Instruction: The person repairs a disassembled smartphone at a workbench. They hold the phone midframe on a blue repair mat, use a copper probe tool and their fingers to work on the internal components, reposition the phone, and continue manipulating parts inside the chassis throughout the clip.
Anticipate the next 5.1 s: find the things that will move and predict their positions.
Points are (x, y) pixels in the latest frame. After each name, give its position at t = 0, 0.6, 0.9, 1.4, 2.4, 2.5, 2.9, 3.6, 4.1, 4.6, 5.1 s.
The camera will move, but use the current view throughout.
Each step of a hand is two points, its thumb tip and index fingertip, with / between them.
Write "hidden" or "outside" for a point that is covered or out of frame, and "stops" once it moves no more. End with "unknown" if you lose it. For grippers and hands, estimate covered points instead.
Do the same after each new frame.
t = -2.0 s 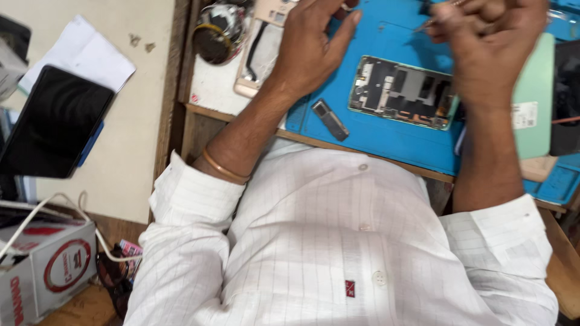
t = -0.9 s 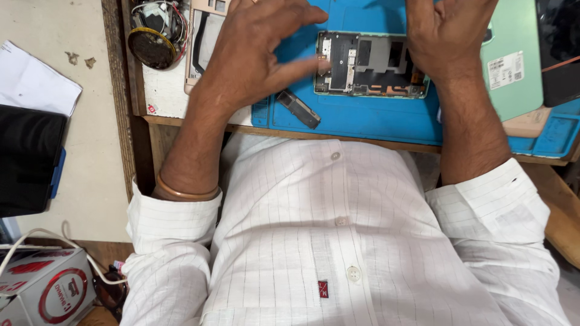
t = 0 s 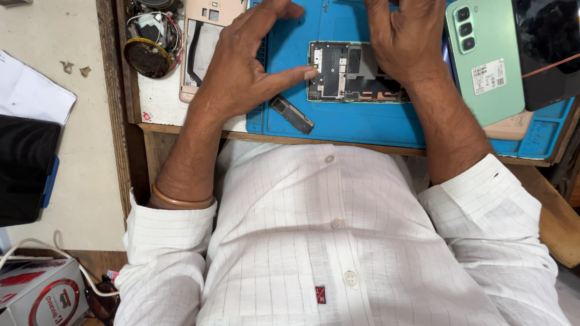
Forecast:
copper precision screwdriver: hidden outside (339, 10) (319, 19) (342, 12) (342, 11) (344, 16) (340, 17) (392, 24) (375, 43) (370, 48)
left hand: (316, 79)/outside (304, 50)/(300, 14) (312, 61)/(302, 32) (307, 48)/(299, 49) (311, 51)/(298, 55) (312, 50)/(298, 56) (312, 52)/(297, 58) (311, 50)/(300, 51) (325, 83)/(314, 41) (322, 117)/(321, 35) (323, 117)/(322, 35)
right hand: outside outside outside (346, 6)/(327, 20) (350, 13)/outside (349, 15)/outside (334, 27)/outside (332, 28)/outside (389, 24)/outside (367, 48)/(396, 5) (363, 54)/(386, 14)

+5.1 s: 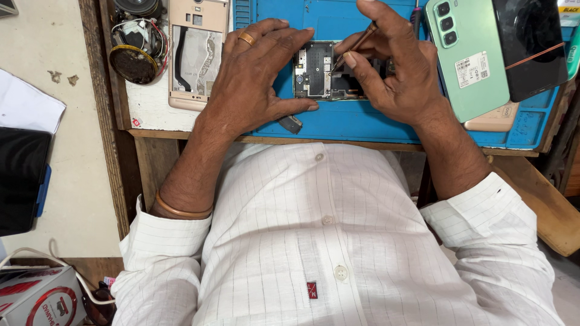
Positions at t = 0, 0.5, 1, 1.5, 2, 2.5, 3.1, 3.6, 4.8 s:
copper precision screwdriver: (355, 46) (353, 49) (347, 51) (343, 57) (345, 55) stops
left hand: (314, 116)/(308, 35) (315, 116)/(309, 34) (315, 115)/(308, 33) (314, 115)/(308, 33) (302, 115)/(304, 23) (298, 111)/(304, 16) (299, 109)/(303, 15) (300, 111)/(298, 9) (297, 108)/(294, 9)
right hand: (350, 52)/(368, 11) (349, 54)/(363, 13) (338, 66)/(351, 21) (335, 71)/(343, 29) (335, 68)/(345, 30) (345, 66)/(356, 29) (344, 67)/(354, 29) (332, 64)/(346, 31) (328, 62)/(346, 23)

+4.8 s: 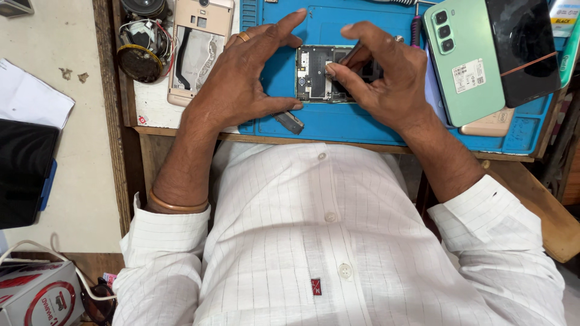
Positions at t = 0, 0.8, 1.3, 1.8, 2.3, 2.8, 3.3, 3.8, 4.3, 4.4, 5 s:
copper precision screwdriver: (349, 56) (348, 55) (344, 64) (363, 44) (308, 13) (310, 16) (358, 37) (352, 40) (351, 45) (347, 49) (350, 44)
left hand: (299, 111)/(298, 15) (299, 112)/(298, 16) (287, 67)/outside (240, 6)/(246, 3) (234, 1)/outside (246, 5)/(252, 3) (315, 78)/(303, 50) (313, 69)/(303, 66) (310, 67)/(300, 69) (309, 67)/(298, 69) (300, 81)/(296, 59)
right hand: (330, 67)/(348, 29) (329, 69)/(347, 29) (328, 71)/(340, 43) (356, 47)/(369, 9) (306, 13)/outside (311, 13)/outside (372, 27)/outside (366, 28)/(377, 0) (359, 38)/(369, 10) (351, 46)/(361, 17) (339, 53)/outside

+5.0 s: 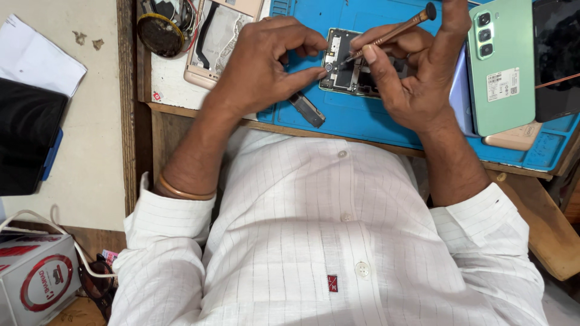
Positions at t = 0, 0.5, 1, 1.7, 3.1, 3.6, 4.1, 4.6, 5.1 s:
copper precision screwdriver: (384, 38) (354, 61) (349, 64) hidden hidden hidden hidden hidden hidden
left hand: (321, 72)/(321, 48) (314, 62)/(320, 31) (314, 61)/(319, 28) (299, 53)/(308, 25) unknown
right hand: (369, 46)/outside (341, 71)/(367, 22) (335, 76)/(350, 25) (314, 79)/(303, 36) (292, 93)/(273, 62) (312, 99)/(288, 82) (315, 91)/(315, 68) (324, 84)/(332, 53) (320, 86)/(324, 57)

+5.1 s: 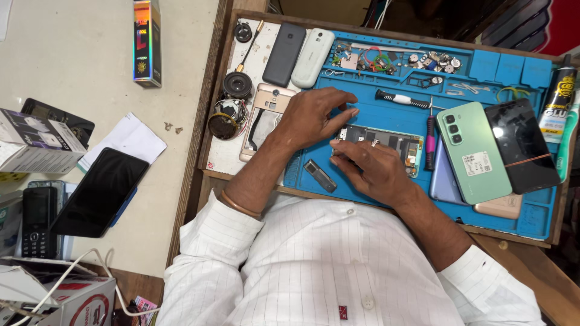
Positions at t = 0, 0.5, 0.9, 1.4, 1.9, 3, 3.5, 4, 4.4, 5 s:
opened smartphone midframe: (380, 150) (380, 150) (380, 150) (380, 150) (380, 150) (354, 141) (356, 137) (356, 137) (354, 144) (354, 154)
copper precision screwdriver: hidden hidden hidden hidden (410, 120) hidden hidden (434, 150) (462, 132) (409, 165)
small black speaker module: (320, 176) (320, 176) (320, 176) (320, 176) (320, 176) (320, 176) (312, 172) (411, 130) (452, 123) (400, 157)
left hand: (354, 113)/(352, 101) (353, 114)/(352, 101) (353, 113)/(350, 102) (352, 113)/(349, 101) (348, 109)/(346, 100) (318, 166)/(336, 114) (323, 141)/(324, 115) (329, 138)/(330, 120) (341, 174)/(351, 125) (375, 182)/(380, 160)
right hand: (333, 163)/(336, 142) (335, 163)/(334, 143) (337, 166)/(335, 144) (326, 158)/(333, 137) (387, 119)/(436, 92) (478, 107)/(476, 94) (313, 188)/(320, 170) (402, 144)/(411, 138) (437, 131)/(446, 125) (385, 157)/(394, 163)

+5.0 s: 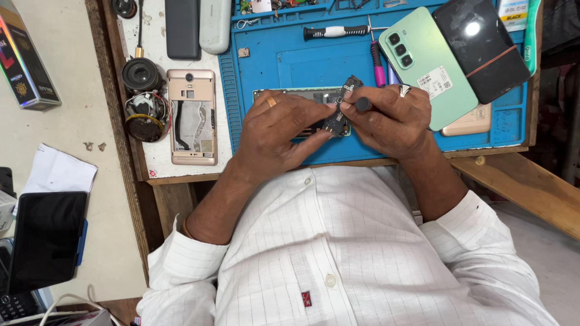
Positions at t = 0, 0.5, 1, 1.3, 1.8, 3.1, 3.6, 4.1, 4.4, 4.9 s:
opened smartphone midframe: (302, 112) (302, 113) (302, 113) (302, 113) (302, 113) (305, 113) (304, 112) (303, 90) (299, 88) (297, 86)
copper precision screwdriver: (363, 106) (386, 82) (392, 82) (376, 66) (382, 64) (361, 78) (360, 82) (360, 94) (363, 93) (346, 116)
small black speaker module: (343, 105) (340, 110) (328, 93) (339, 98) (354, 100) (343, 111) (342, 111) (328, 120) stops
left hand: (332, 135)/(329, 112) (326, 133)/(322, 130) (319, 79)/(320, 52) (334, 83)/(336, 58) (326, 79)/(328, 57) (331, 149)/(325, 92) (340, 146)/(335, 99) (306, 139)/(321, 115) (309, 139)/(313, 125) (316, 141)/(311, 132)
right hand: (338, 104)/(347, 109) (351, 98)/(359, 91) (359, 94)/(363, 72) (349, 148)/(349, 64) (353, 135)/(359, 70) (349, 146)/(353, 84) (346, 147)/(352, 84) (345, 158)/(354, 98) (352, 120)/(350, 104) (346, 123)/(342, 117)

